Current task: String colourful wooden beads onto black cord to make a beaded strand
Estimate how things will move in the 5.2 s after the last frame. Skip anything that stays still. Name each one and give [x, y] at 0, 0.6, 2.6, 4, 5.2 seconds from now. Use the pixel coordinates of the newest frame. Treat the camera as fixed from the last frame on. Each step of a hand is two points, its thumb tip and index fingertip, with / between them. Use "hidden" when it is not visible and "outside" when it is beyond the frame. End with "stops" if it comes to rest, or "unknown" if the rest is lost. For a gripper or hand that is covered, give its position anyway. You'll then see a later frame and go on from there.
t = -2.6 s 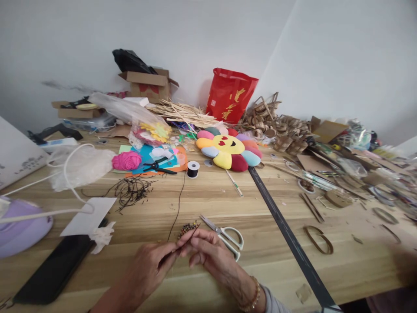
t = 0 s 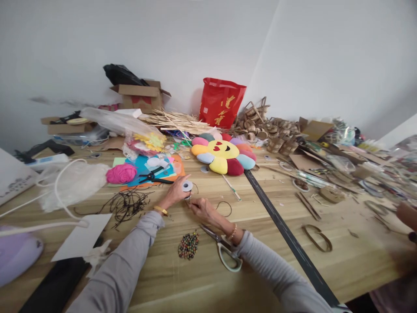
black cord: [218, 207] [235, 213] hidden [221, 208] [220, 206]
white spool of black cord: [186, 188] [187, 182] [191, 179] stops
left hand: [191, 192]/[192, 176] [193, 187]/[188, 174] [180, 233]/[189, 228] [197, 228]/[195, 230] [190, 234]/[191, 237]
right hand: [192, 207]/[194, 212] [250, 215]/[250, 222] unknown

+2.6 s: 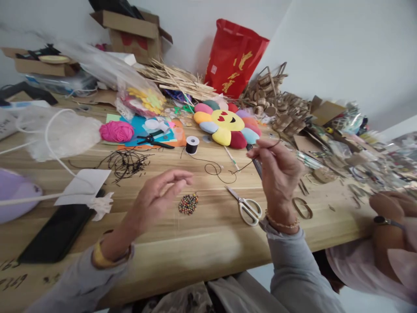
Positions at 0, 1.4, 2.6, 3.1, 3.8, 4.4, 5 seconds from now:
left hand: [185, 187]/[193, 184] [198, 188]/[195, 190] [190, 195]/[190, 198] [189, 188]/[186, 189] [188, 190]/[185, 189] [189, 192]/[187, 191] [188, 193]/[188, 191]

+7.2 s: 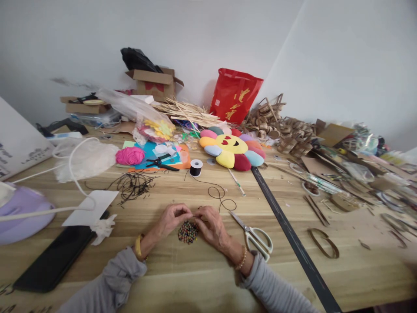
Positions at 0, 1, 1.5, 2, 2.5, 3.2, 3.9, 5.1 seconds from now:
left hand: [192, 215]/[190, 219] [194, 222]/[195, 224] [193, 221]/[195, 224] [192, 215]/[192, 216] [192, 216]/[191, 215] [191, 217]/[192, 217] [194, 217]/[191, 221] [198, 221]/[199, 223]
right hand: [196, 221]/[193, 218] [201, 216]/[199, 220] [200, 216]/[198, 220] [202, 215]/[200, 219] [200, 217]/[199, 221] [199, 218]/[197, 221] [198, 220]/[195, 220] [206, 210]/[206, 211]

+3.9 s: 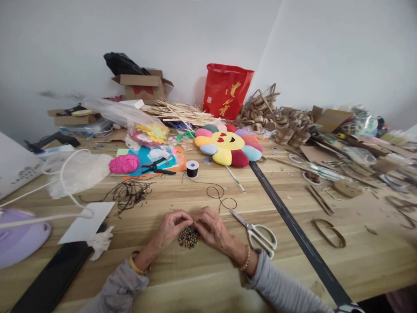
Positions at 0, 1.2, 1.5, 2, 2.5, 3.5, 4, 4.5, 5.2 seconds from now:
left hand: [192, 221]/[191, 225] [197, 224]/[199, 226] [199, 225]/[199, 229] [196, 226]/[199, 231] [192, 219]/[192, 220] stops
right hand: [197, 224]/[193, 224] [204, 212]/[205, 213] [206, 211]/[207, 212] [204, 213]/[205, 216] [199, 218]/[199, 222] [198, 220]/[198, 225] [198, 221]/[197, 225] stops

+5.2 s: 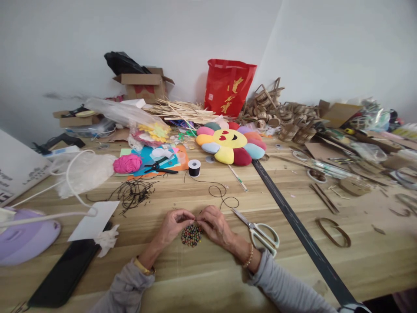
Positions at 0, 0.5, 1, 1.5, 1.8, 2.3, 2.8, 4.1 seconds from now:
left hand: [195, 222]/[193, 220] [197, 221]/[192, 220] [196, 219]/[195, 221] [195, 219]/[194, 224] [193, 218]/[192, 222] [195, 220]/[195, 224] [198, 225]/[199, 229] [192, 216]/[191, 215]
right hand: [198, 221]/[197, 225] [196, 224]/[194, 224] [197, 223]/[196, 224] [198, 222]/[197, 223] [204, 217]/[201, 211] [200, 219]/[199, 221] [205, 213]/[204, 218] [200, 217]/[199, 221]

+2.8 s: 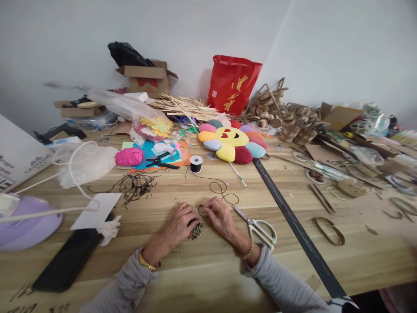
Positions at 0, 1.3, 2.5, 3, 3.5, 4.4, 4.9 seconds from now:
left hand: [198, 219]/[199, 223] [193, 210]/[192, 209] [193, 211]/[193, 210] [197, 213]/[196, 213] [198, 213]/[195, 217] [197, 213]/[197, 216] [199, 220]/[203, 223]
right hand: [206, 208]/[205, 212] [202, 211]/[200, 215] [201, 211]/[200, 216] [200, 214]/[198, 215] [201, 215]/[198, 216] [203, 213]/[202, 215] [208, 205]/[208, 208]

